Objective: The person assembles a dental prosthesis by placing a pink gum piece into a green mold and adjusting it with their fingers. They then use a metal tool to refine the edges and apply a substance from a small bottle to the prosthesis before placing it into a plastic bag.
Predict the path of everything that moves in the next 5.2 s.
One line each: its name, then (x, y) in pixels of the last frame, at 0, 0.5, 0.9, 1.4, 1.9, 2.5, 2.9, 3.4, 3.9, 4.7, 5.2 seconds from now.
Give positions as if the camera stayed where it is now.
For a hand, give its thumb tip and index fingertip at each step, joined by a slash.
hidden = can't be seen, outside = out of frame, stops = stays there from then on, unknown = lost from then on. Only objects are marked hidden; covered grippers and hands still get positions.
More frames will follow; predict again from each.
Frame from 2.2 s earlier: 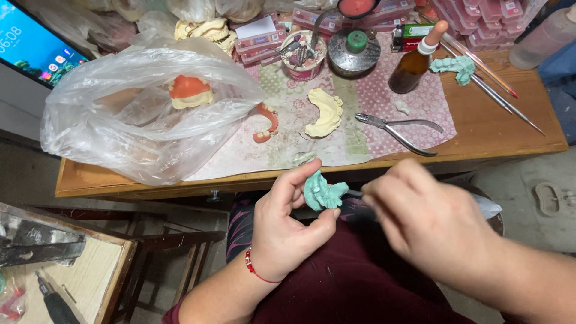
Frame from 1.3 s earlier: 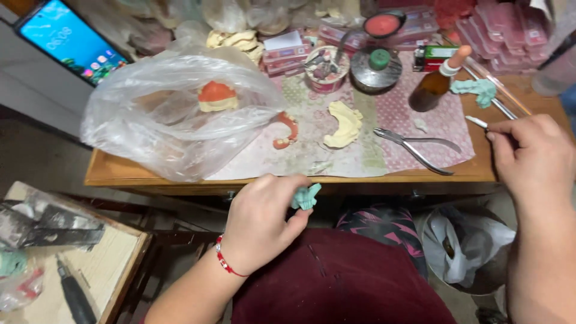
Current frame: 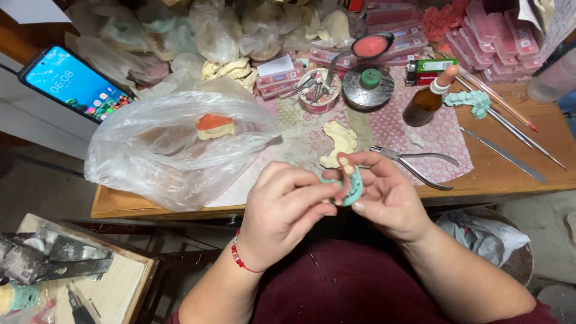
green horseshoe dental mold: (353, 187) (352, 220) (351, 234) (346, 253) (347, 261) (355, 267) (357, 278) (360, 272) (351, 240) (361, 256) (355, 257)
pink partial denture: (344, 182) (353, 202) (357, 212) (359, 235) (353, 242) (346, 250) (352, 260) (347, 254) (355, 242) (369, 262) (366, 264)
left hand: (335, 206)/(337, 188) (326, 218)/(343, 206) (349, 241)/(351, 211) (341, 245)/(342, 231) (340, 244)/(346, 238) (353, 252)/(345, 240) (352, 256)/(349, 256) (362, 261)/(345, 245) (336, 242)/(343, 216) (345, 274)/(340, 251) (349, 273)/(338, 256)
right hand: (354, 207)/(352, 154) (360, 235)/(355, 166) (351, 251)/(360, 194) (355, 263)/(355, 218) (359, 265)/(357, 237) (375, 274)/(362, 237) (372, 267)/(357, 250) (375, 272)/(360, 249) (353, 242)/(352, 248) (370, 275)/(373, 243) (371, 271)/(377, 249)

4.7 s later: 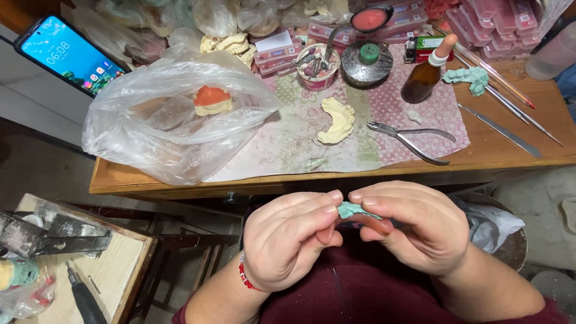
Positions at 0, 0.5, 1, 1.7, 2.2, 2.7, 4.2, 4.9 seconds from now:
green horseshoe dental mold: (354, 211) (348, 211) (344, 200) (351, 209) (342, 200) (328, 187) (287, 130) (287, 130)
pink partial denture: (362, 221) (359, 224) (346, 209) (343, 196) (336, 189) (320, 177) (326, 139) (345, 141)
glass dropper with orange bulb and white cap: (439, 55) (439, 55) (439, 55) (439, 55) (439, 55) (439, 55) (479, 39) (422, 114)
left hand: (338, 233)/(334, 210) (342, 234)/(332, 214) (333, 225)/(325, 194) (337, 234)/(336, 202) (324, 215)/(332, 189) (309, 197)/(310, 185) (313, 153)/(328, 156) (335, 154)/(354, 145)
right hand: (363, 238)/(366, 206) (364, 235)/(370, 211) (361, 224)/(363, 189) (372, 192)/(342, 165) (357, 201)/(338, 163) (334, 197)/(322, 144) (492, 33)/(503, 33) (443, 122)/(447, 105)

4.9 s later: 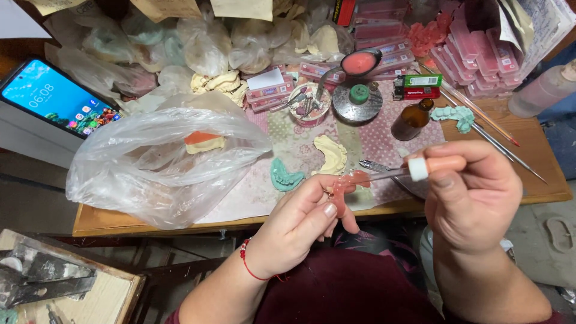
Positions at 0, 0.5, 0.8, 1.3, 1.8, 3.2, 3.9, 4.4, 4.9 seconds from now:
pink partial denture: (343, 189) (346, 191) (340, 187) (327, 175) (324, 169) (321, 175) (324, 193) (329, 188) (331, 205)
glass dropper with orange bulb and white cap: (419, 168) (419, 182) (466, 137) (481, 84) (429, 101) stops
small white cotton wad: (402, 152) (402, 152) (402, 152) (402, 152) hidden (335, 189) (337, 188) (362, 176) (338, 188)
left hand: (333, 205)/(352, 192) (339, 207)/(362, 183) (328, 205)/(348, 186) (318, 197)/(327, 186) (324, 195)/(329, 182) (319, 198)/(321, 179) (328, 204)/(331, 195) (326, 205)/(326, 191) (323, 217)/(331, 202)
right hand: (438, 174)/(440, 152) (440, 189)/(443, 165) (489, 127)/(491, 130) (491, 74)/(498, 77) (408, 157)/(412, 159) (345, 183)/(339, 181) (344, 187)/(337, 178) (364, 171)/(363, 173) (344, 190)/(333, 171)

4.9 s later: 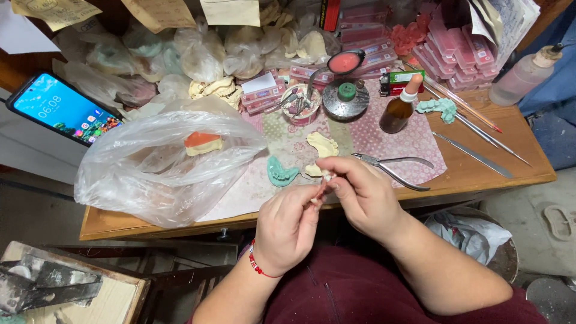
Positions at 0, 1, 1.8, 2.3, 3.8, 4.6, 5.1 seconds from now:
pink partial denture: (320, 192) (222, 172) (310, 215) (296, 199) (329, 200) (333, 197) (337, 213)
flat metal carving tool: (473, 155) (473, 155) (473, 155) (473, 155) (349, 203) (348, 206) (393, 199)
small white cotton wad: (328, 178) hidden (316, 208) hidden hidden hidden hidden
left hand: (313, 203)/(321, 189) (214, 194)/(219, 176) (307, 217)/(307, 211) (291, 208)/(294, 201) (328, 223)/(329, 202) (327, 220)/(332, 202) (330, 225)/(339, 210)
right hand: (333, 179)/(322, 162) (354, 146)/(355, 139) (320, 209)/(316, 199) (381, 178)/(386, 165) (369, 210)/(361, 196) (360, 213)/(349, 204) (378, 216)/(377, 214)

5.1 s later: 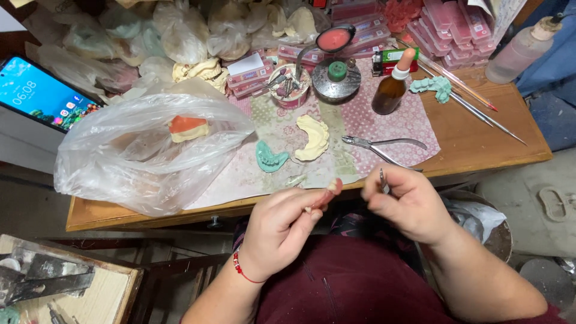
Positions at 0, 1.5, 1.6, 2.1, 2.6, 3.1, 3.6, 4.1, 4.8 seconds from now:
pink partial denture: (325, 197) (314, 190) (317, 186) (301, 155) (332, 111) (334, 118) (336, 123) (335, 115) (334, 115)
flat metal carving tool: (383, 182) (344, 203) (350, 196) (421, 129) (429, 120) stops
glass dropper with orange bulb and white cap: (401, 70) (401, 70) (401, 70) (401, 70) (402, 63) (412, 78) (401, 81) (405, 93) (405, 103)
left hand: (318, 210)/(327, 195) (333, 208)/(326, 212) (335, 200)/(331, 199) (305, 159)/(307, 159) (330, 119)/(334, 123) (333, 122)/(336, 125) (335, 127)/(339, 128) (335, 128)/(335, 122) (333, 129)/(332, 126)
right hand: (369, 200)/(368, 198) (336, 208)/(332, 201) (345, 201)/(338, 194) (433, 133)/(432, 135) (400, 61)/(408, 52) (433, 72)/(423, 66) (417, 74)/(411, 67) (423, 95)/(429, 78) (425, 108)/(432, 85)

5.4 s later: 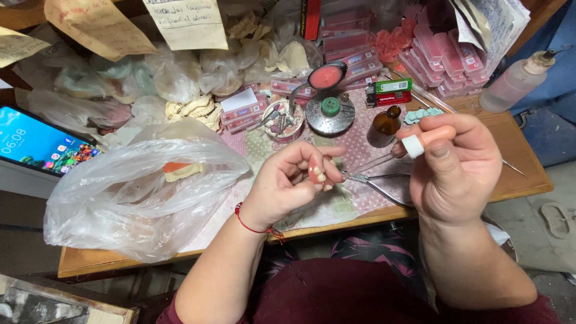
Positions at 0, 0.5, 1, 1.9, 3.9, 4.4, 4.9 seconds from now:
green horseshoe dental mold: (260, 190) (260, 190) (260, 190) (260, 190) (260, 190) (260, 190) (273, 190)
pink partial denture: (318, 173) (326, 174) (313, 168) (314, 161) hidden (213, 207) (223, 204)
glass dropper with orange bulb and white cap: (413, 146) (421, 138) (418, 137) (472, 85) (391, 105) stops
left hand: (322, 180)/(321, 173) (324, 182)/(313, 175) (312, 172)/(305, 164) (308, 158)/(297, 157) unknown
right hand: (434, 143)/(427, 124) (445, 135)/(434, 117) (441, 134)/(431, 116) (491, 77)/(507, 66) (506, 242)/(502, 251) (293, 229)/(302, 203) (274, 207)/(269, 184)

